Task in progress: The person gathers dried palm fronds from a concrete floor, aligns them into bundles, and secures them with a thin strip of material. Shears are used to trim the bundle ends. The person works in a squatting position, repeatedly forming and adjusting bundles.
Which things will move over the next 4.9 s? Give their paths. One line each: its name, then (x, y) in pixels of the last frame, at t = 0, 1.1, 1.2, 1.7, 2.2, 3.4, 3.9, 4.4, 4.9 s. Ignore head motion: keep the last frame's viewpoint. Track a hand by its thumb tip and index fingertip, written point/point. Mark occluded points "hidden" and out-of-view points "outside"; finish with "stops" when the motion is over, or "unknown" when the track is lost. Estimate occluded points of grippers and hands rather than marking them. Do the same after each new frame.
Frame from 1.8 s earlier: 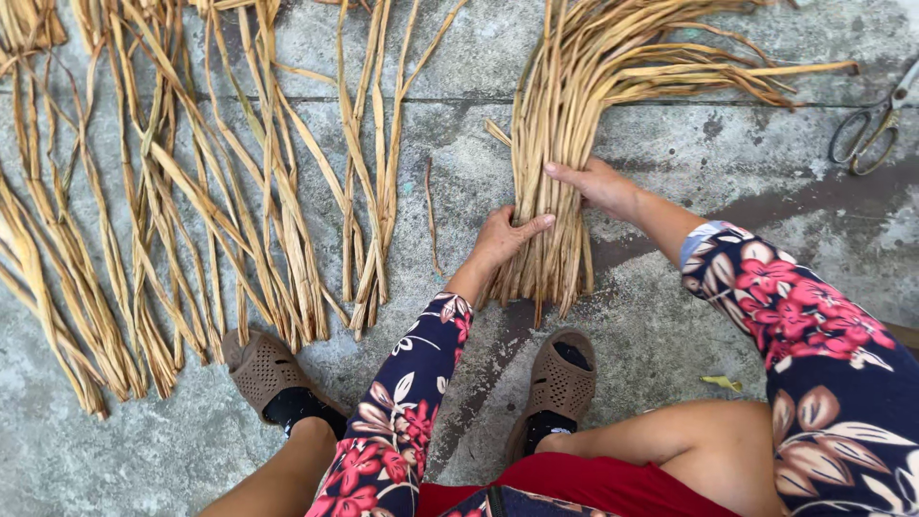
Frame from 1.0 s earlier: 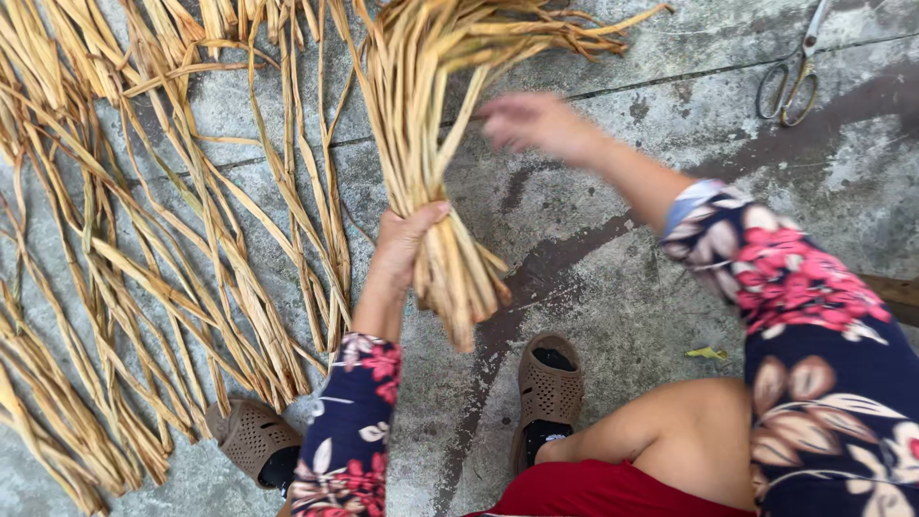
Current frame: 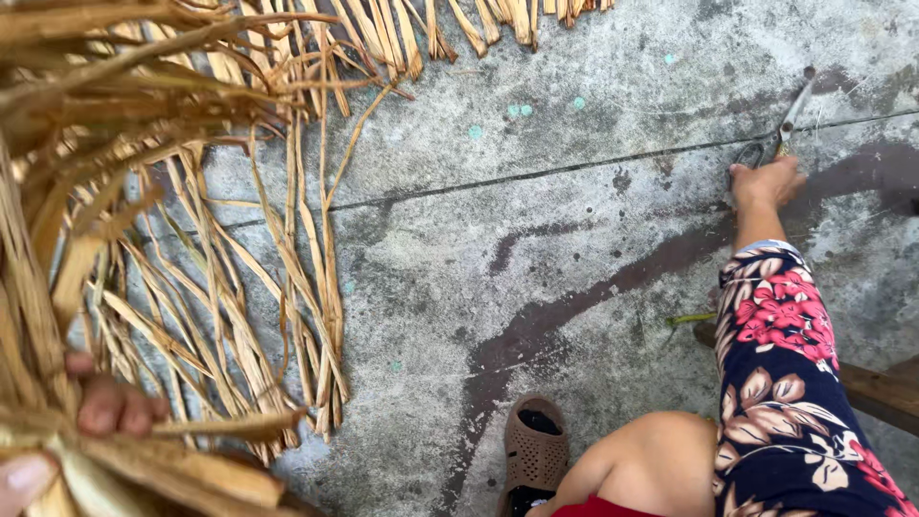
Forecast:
large bundle of dried fronds: (57, 273) (185, 283) (246, 298) (208, 432) (96, 327) outside outside outside outside
metal shears: (780, 136) (579, 169) (505, 198) (495, 400) (607, 472) outside outside outside outside
left hand: (32, 448)/(92, 374) (211, 437)/(246, 394) (263, 417)/(267, 377) outside outside unknown
right hand: (730, 166)/(772, 163) (571, 192)/(585, 165) (503, 219)/(515, 188) (485, 425)/(507, 380) (603, 445)/(603, 392) outside outside outside outside

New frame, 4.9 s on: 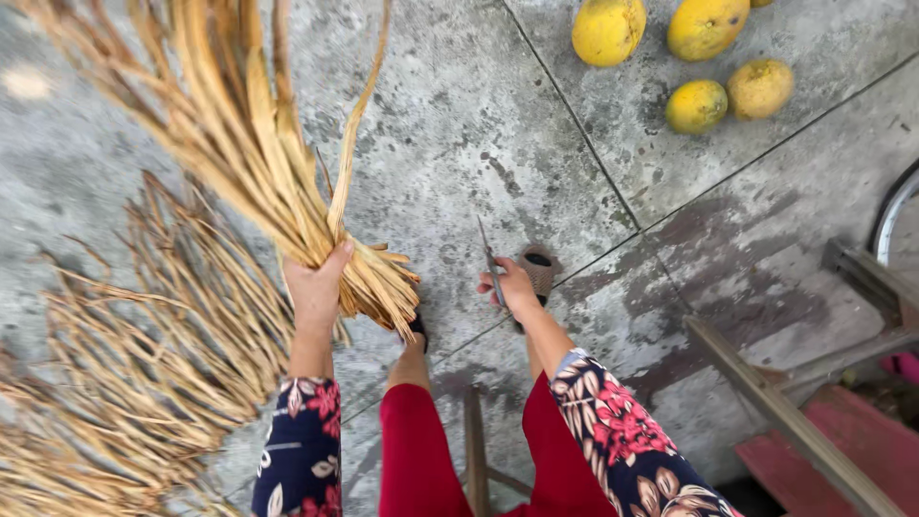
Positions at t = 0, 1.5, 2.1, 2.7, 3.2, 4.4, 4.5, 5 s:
large bundle of dried fronds: (251, 158) (394, 180) (394, 180) (390, 180) (391, 181) (410, 173) (412, 152) (412, 154)
metal shears: (491, 270) (439, 168) (445, 163) (492, 165) (497, 172) stops
handful of dried fronds: hidden hidden hidden hidden hidden (390, 215) (379, 204) (288, 221)
left hand: (352, 234)/(334, 216) (318, 216)/(304, 192) (323, 210)/(319, 203) (421, 236)/(414, 228) (418, 229)/(415, 220) (412, 215)/(408, 205) (402, 212)/(400, 201) (310, 217)/(272, 194)
right hand: (472, 266)/(478, 251) (448, 170)/(448, 146) (459, 177)/(463, 151) (498, 178)/(511, 158) (420, 225)/(430, 202) (443, 203)/(443, 195) (446, 200)/(447, 192) (449, 198)/(450, 192)

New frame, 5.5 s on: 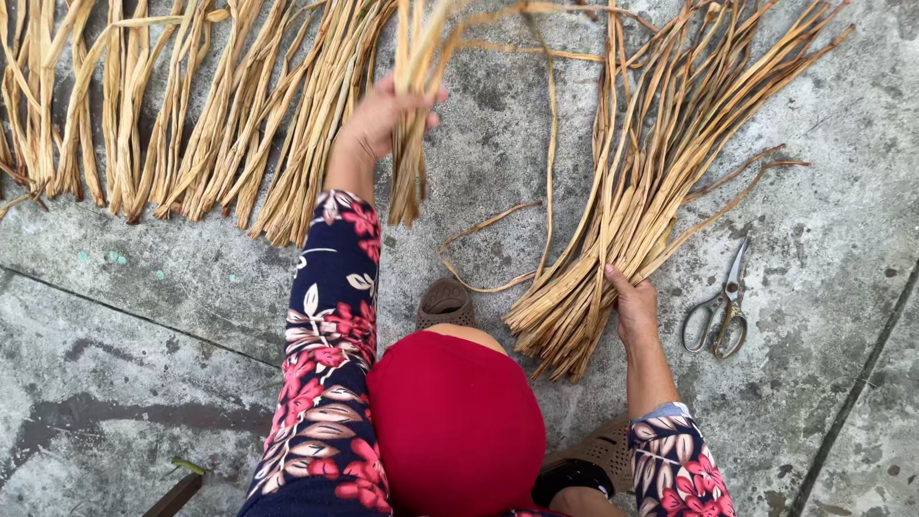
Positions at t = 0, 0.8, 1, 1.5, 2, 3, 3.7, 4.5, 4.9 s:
large bundle of dried fronds: (646, 194) (646, 195) (644, 196) (638, 204) (622, 206) (654, 188) (679, 198) (678, 217) (674, 212)
handful of dried fronds: (419, 65) (378, 116) (386, 108) (377, 130) stops
handful of dried fronds: hidden hidden hidden hidden hidden (598, 182) (576, 155) (494, 59) (463, 111)
left hand: (434, 95)/(436, 75) (378, 146)/(355, 141) (417, 170)/(397, 137) (478, 188)/(476, 172) (577, 284)/(561, 267) (589, 250)/(585, 253) (591, 243)/(587, 238) (489, 90)/(489, 87) (453, 179)/(450, 174)
right hand: (605, 265)/(609, 265) (608, 270)/(611, 269) (607, 268)/(612, 271) (606, 264)/(604, 262) (588, 263)/(587, 264) (604, 264)/(610, 255) (627, 263)/(634, 249) (616, 278)/(622, 279) (618, 277)/(626, 275)

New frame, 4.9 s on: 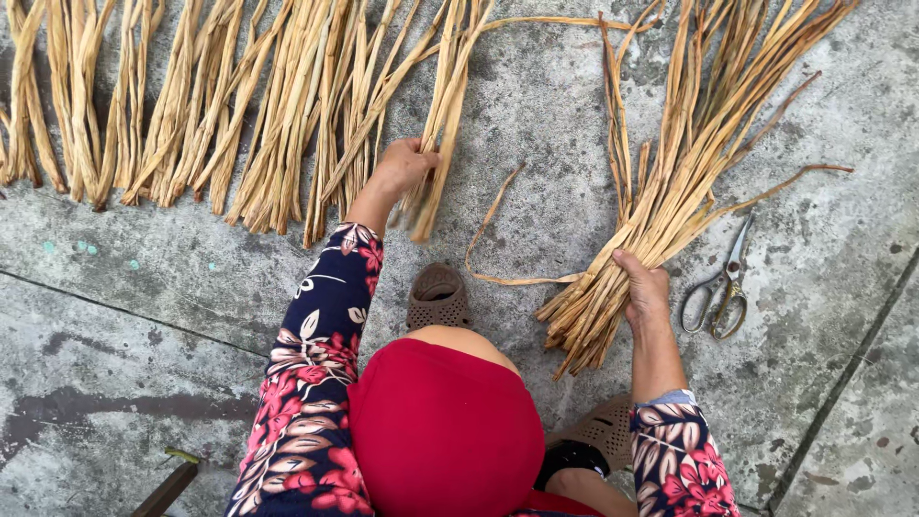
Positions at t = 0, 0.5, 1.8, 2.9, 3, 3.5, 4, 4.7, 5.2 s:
large bundle of dried fronds: (675, 187) (682, 179) (688, 172) (631, 189) (630, 189) (651, 190) (672, 188) (681, 180) (678, 189)
handful of dried fronds: (352, 108) (364, 97) (361, 100) (372, 117) stops
handful of dried fronds: (449, 86) (460, 118) stops
handful of dried fronds: hidden hidden hidden hidden hidden (591, 178) (560, 127) (516, 56) (526, 89)
left hand: (442, 155)/(439, 149) (405, 151)/(386, 142) (395, 127)/(376, 106) (568, 280)/(567, 234) (561, 266)/(558, 243) (554, 230)/(554, 219) unknown
right hand: (615, 255)/(623, 252) (617, 246)/(626, 244) (625, 246)/(629, 241) (595, 236)/(590, 230) (589, 238)/(586, 232) (599, 235)/(597, 229) (614, 242)/(615, 239) (612, 248)/(613, 246) (612, 250)/(611, 249)

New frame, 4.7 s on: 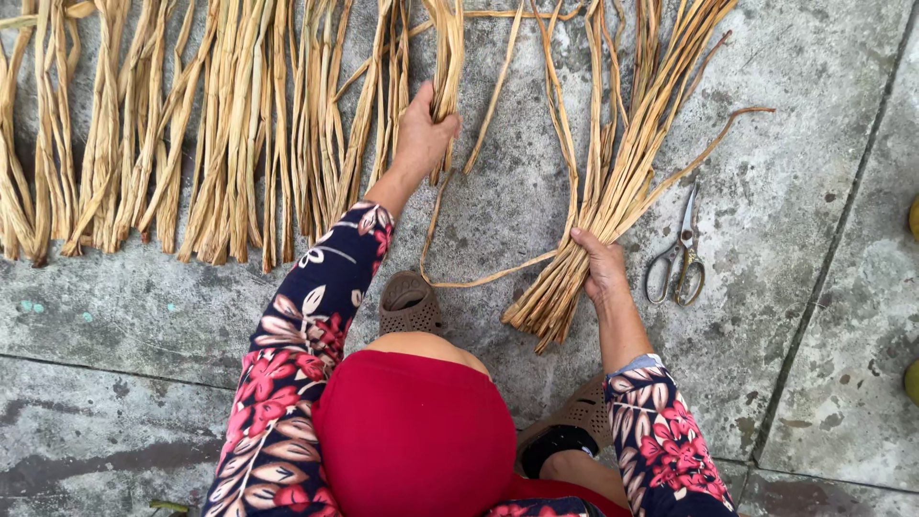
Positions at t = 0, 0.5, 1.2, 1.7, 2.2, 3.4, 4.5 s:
large bundle of dried fronds: (629, 158) (628, 168) (623, 172) (621, 170) (626, 166) (626, 166) (577, 169)
handful of dried fronds: (447, 57) (462, 89) (410, 116) stops
single thin dried frond: (431, 281) (431, 281) (492, 277) (521, 204) (557, 202) (599, 122) hidden
left hand: (462, 117)/(455, 96) (469, 155)/(464, 123) (484, 263)/(486, 236) (483, 193)/(501, 191) (516, 233)/(551, 218) (548, 160)/(559, 153) (528, 235)/(522, 228)
right hand: (574, 232)/(576, 230) (574, 235)/(574, 233) (576, 229)/(573, 229) (581, 223)/(585, 219) (605, 212)/(640, 167) (635, 84)/(657, 17) (536, 232)/(548, 224)

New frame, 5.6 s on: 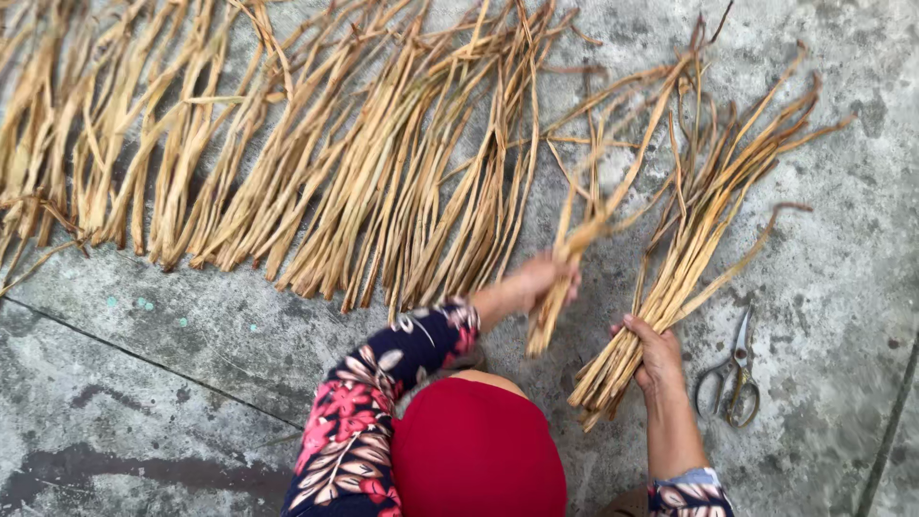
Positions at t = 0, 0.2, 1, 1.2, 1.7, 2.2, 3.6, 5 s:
large bundle of dried fronds: (689, 251) (703, 263) (691, 264) (697, 264) (683, 273) (656, 257) (668, 258) (715, 265)
handful of dried fronds: (589, 223) (600, 114) (548, 217) (563, 228) (571, 212) stops
handful of dried fronds: hidden hidden hidden hidden hidden (600, 277) (598, 246) (600, 241)
left hand: (579, 257)/(583, 258) (619, 96)/(621, 92) (551, 266)/(550, 270) (545, 274)/(548, 279) (584, 309)/(571, 271) (608, 326)/(604, 315) (608, 305)/(605, 306) (617, 306)/(595, 304)
right hand: (627, 317)/(631, 316) (636, 323)/(639, 322) (626, 323)/(631, 322) (630, 321)/(637, 320) (633, 305)/(637, 300) (624, 281)/(628, 273) (645, 298)/(651, 294) (669, 301)/(673, 297)

